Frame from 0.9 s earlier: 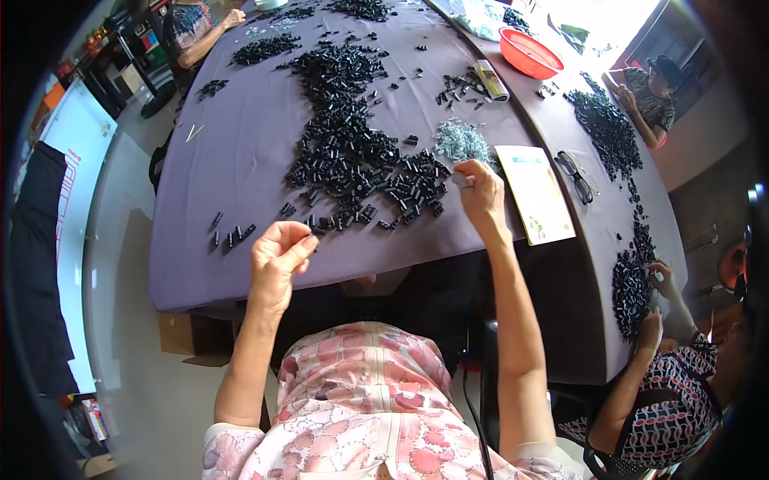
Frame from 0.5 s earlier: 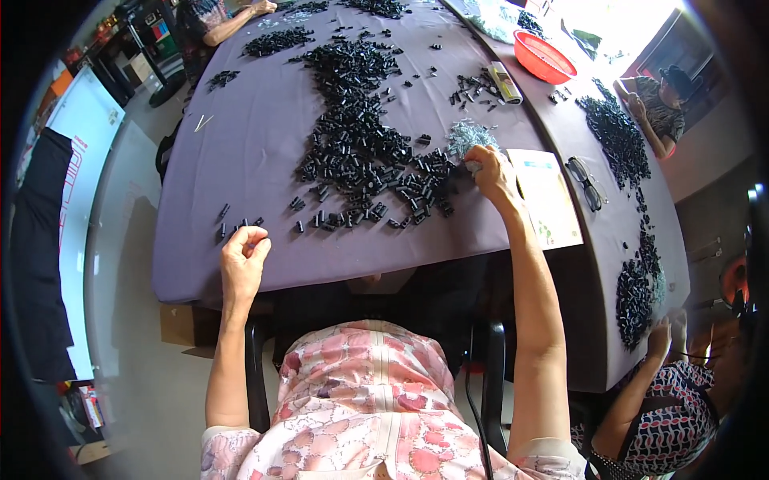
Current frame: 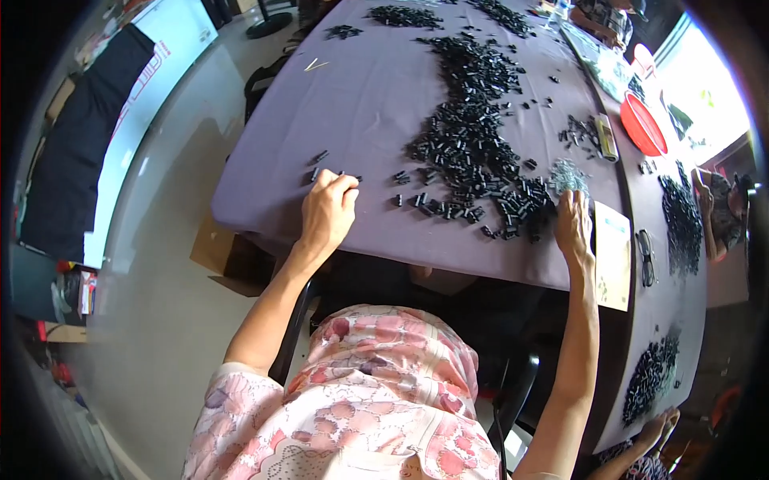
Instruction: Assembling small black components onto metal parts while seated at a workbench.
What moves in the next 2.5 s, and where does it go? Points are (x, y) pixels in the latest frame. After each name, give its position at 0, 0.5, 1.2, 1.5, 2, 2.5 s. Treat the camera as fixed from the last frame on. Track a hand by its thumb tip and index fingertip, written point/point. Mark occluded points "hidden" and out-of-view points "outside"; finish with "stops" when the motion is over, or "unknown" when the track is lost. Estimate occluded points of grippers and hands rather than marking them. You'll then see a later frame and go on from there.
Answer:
small black cylindrical component: (398, 200) (395, 199) (446, 245) (447, 251) (447, 246) (451, 253)
left hand: (354, 189)/(353, 183) (390, 194)/(386, 187) (444, 251)/(442, 241) (444, 254)/(448, 243) (438, 239)/(442, 235) (442, 250)/(445, 248)
right hand: (568, 208)/(565, 198) (559, 225)/(558, 207) (475, 266)/(465, 243) (471, 268)/(458, 247) (464, 275)/(456, 249) (452, 272)/(457, 252)

